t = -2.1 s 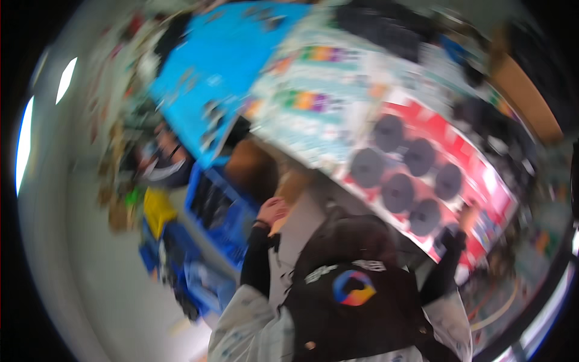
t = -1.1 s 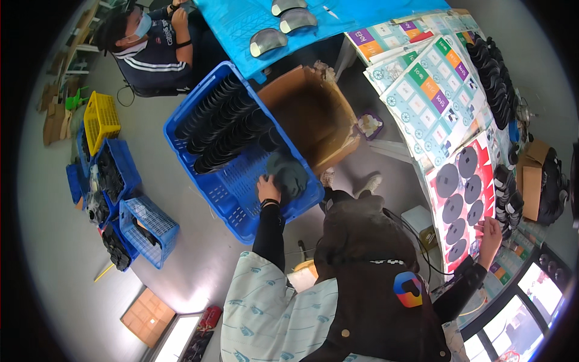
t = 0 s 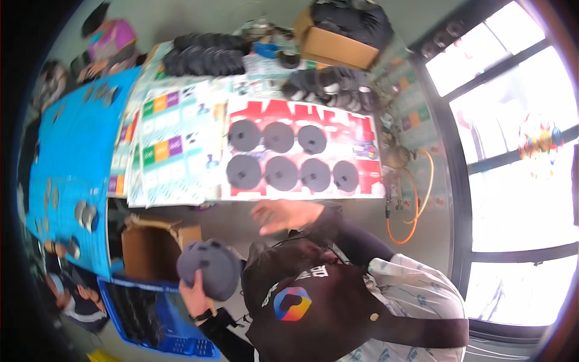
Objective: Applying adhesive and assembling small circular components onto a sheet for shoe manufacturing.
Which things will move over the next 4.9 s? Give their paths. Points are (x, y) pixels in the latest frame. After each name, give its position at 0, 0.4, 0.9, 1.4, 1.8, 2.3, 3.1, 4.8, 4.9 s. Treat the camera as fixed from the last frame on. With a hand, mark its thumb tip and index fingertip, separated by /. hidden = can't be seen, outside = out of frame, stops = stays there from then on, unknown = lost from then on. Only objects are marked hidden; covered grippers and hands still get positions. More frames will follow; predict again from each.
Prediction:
stack of dark gray fabric discs: (210, 269) (323, 174) (324, 160) (294, 163) (297, 163) (331, 157) (332, 161) (187, 300) (188, 297)
dark gray fabric disc: hidden hidden (342, 156) (345, 141) (341, 145) (352, 139) stops
dark gray fabric disc: hidden hidden hidden hidden hidden (314, 169) (341, 164) (378, 153) (380, 153)
left hand: (198, 271)/(192, 262) (298, 173)/(300, 171) (311, 160)/(307, 156) (278, 166)/(272, 161) (281, 168)/(274, 163) (313, 155)/(308, 154) (305, 164)/(305, 163) (185, 316)/(185, 313) (184, 314)/(185, 311)
right hand: (264, 232)/(257, 216) (340, 158)/(337, 155) (357, 146)/(356, 148) (356, 140)/(353, 139) (353, 143)/(350, 142) (344, 154)/(343, 149) (370, 159)/(366, 159) (364, 163)/(361, 160) (361, 163)/(360, 160)

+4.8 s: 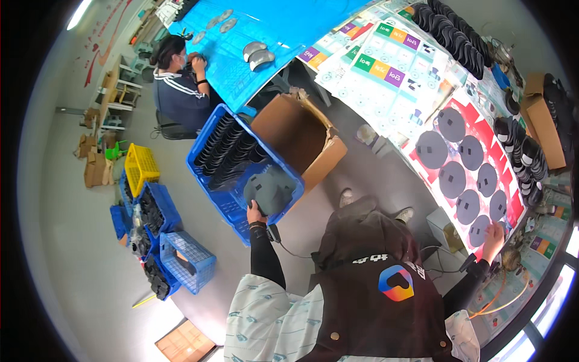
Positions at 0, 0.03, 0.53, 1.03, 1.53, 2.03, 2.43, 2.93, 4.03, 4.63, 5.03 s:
glue spray gun with hoses: (491, 265) (491, 265) (491, 265) (491, 265) (491, 265) (491, 265) (491, 265) (491, 265) (494, 269) (456, 161) (457, 152)
left hand: (250, 199)/(252, 197) (251, 197)/(253, 195) (349, 154)/(350, 147) (408, 126)/(418, 125) (411, 127)/(413, 126) (445, 117)/(448, 123) (468, 142)/(467, 147) (475, 194)/(474, 198) (385, 178)/(385, 176) (334, 170)/(337, 169) (329, 161)/(332, 162)
right hand: (493, 226)/(493, 223) (492, 225)/(493, 222) (458, 225)/(457, 222) (450, 236)/(447, 234) (459, 200)/(457, 198) (441, 178)/(436, 173) (491, 182)/(487, 175) (497, 228)/(497, 221) (483, 271)/(485, 269) (450, 171)/(450, 168) (452, 162)/(450, 159)

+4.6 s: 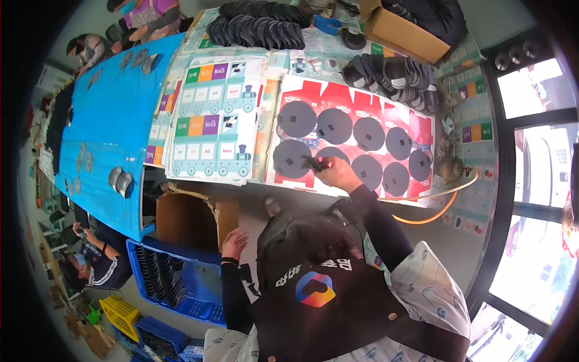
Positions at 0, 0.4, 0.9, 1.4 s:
glue spray gun with hoses: (317, 164) (313, 155) (300, 160) (313, 149)
left hand: (236, 233)/(240, 228) (227, 230)/(232, 226) (231, 217)/(235, 214) (229, 216)/(232, 214)
right hand: (322, 172)/(322, 167) (317, 162)/(316, 158) (308, 164)/(308, 160) (320, 156)/(322, 154)

